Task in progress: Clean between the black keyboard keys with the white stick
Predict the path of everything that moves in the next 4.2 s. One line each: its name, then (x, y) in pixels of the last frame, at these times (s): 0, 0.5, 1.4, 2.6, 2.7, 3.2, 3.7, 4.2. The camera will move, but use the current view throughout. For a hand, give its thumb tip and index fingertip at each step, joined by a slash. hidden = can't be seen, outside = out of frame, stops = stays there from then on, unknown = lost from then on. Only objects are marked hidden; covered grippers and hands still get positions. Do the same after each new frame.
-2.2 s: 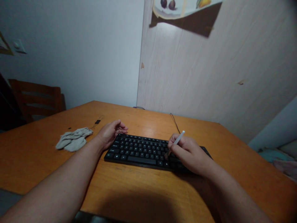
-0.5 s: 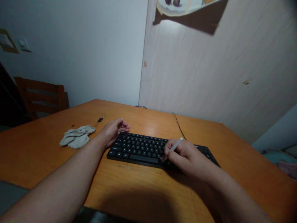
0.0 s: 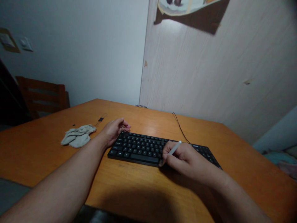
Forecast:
small white-handled brush: (171, 152) (172, 150) (181, 141) (180, 149) (180, 148) (177, 146) (176, 144) (181, 138)
right hand: (166, 156)/(165, 161) (167, 153)/(166, 158) (178, 144)/(177, 148) (176, 150)/(177, 155) (176, 150)/(177, 155) (172, 149)/(173, 154) (172, 146)/(172, 151) (176, 141)/(176, 144)

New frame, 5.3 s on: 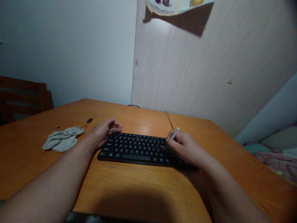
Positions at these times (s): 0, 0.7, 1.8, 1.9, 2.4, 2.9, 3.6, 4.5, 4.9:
small white-handled brush: (172, 138) (177, 131) (177, 138) (178, 134) (176, 136) (175, 132) (180, 130) (179, 135) (179, 134)
left hand: (115, 120)/(117, 125) (115, 120)/(117, 125) (115, 121)/(118, 125) (115, 121)/(118, 125) (115, 121)/(117, 125) (115, 120)/(117, 125) (116, 120)/(118, 125) (139, 111)/(138, 119) (168, 152)/(163, 132)
right hand: (169, 141)/(170, 145) (173, 132)/(172, 138) (174, 138)/(175, 144) (174, 135)/(175, 140) (173, 138)/(175, 143) (172, 133)/(172, 138) (177, 131)/(178, 135) (178, 137)/(180, 142) (176, 138)/(177, 142)

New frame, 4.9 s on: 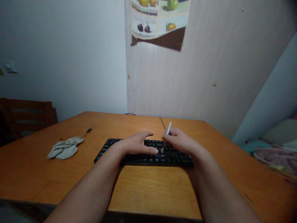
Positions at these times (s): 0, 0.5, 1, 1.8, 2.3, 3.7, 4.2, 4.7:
small white-handled brush: (166, 136) (168, 136) (165, 136) (166, 146) (171, 146) (170, 147) (166, 151) (177, 144)
left hand: (157, 152)/(154, 135) (153, 173)/(154, 138) stops
right hand: (164, 139)/(165, 143) (164, 138)/(165, 143) (161, 139)/(162, 141) (161, 147)/(164, 149) (169, 149)/(170, 150) (163, 149)/(166, 153) (161, 154)/(163, 157) (172, 147)/(174, 149)

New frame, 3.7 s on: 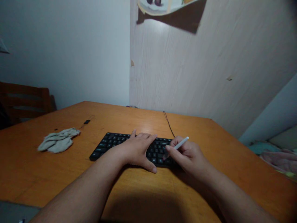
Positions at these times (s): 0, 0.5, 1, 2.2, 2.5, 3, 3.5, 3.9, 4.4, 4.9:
small white-handled brush: (176, 147) (172, 152) (185, 145) (182, 145) (182, 151) (180, 138) (179, 138) (186, 134) (192, 132) (192, 132)
right hand: (168, 149)/(172, 154) (165, 156)/(168, 159) (179, 147)/(181, 150) (177, 146)/(178, 151) (176, 151)/(178, 155) (176, 139)/(176, 143) (175, 138)/(174, 142) (181, 133)/(181, 137) (187, 132)/(188, 135) (187, 132)/(188, 136)

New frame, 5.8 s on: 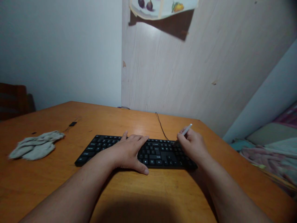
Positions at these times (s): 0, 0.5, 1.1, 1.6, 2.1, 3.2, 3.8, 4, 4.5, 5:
small white-handled brush: (184, 133) (177, 138) (173, 140) (173, 140) (176, 139) (179, 137) (180, 137) (178, 138) (179, 139) (177, 140)
right hand: (178, 135)/(179, 138) (173, 139)/(174, 142) (170, 142)/(169, 144) (171, 142)/(170, 145) (174, 141)/(174, 145) (177, 139)/(177, 142) (176, 139)/(177, 143) (174, 140)/(175, 143) (174, 141)/(176, 145) (172, 142)/(173, 146)

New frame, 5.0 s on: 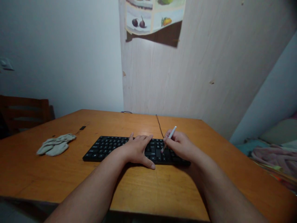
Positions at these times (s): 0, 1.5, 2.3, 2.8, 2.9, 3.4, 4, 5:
small white-handled brush: (169, 138) (172, 137) (174, 134) (173, 139) (173, 141) (173, 139) (177, 135) (178, 131)
right hand: (165, 140)/(166, 143) (168, 139)/(169, 143) (170, 135)/(171, 138) (171, 142)/(172, 146) (171, 144)/(172, 148) (170, 141)/(171, 145) (174, 137)/(175, 141) (174, 133)/(175, 135)

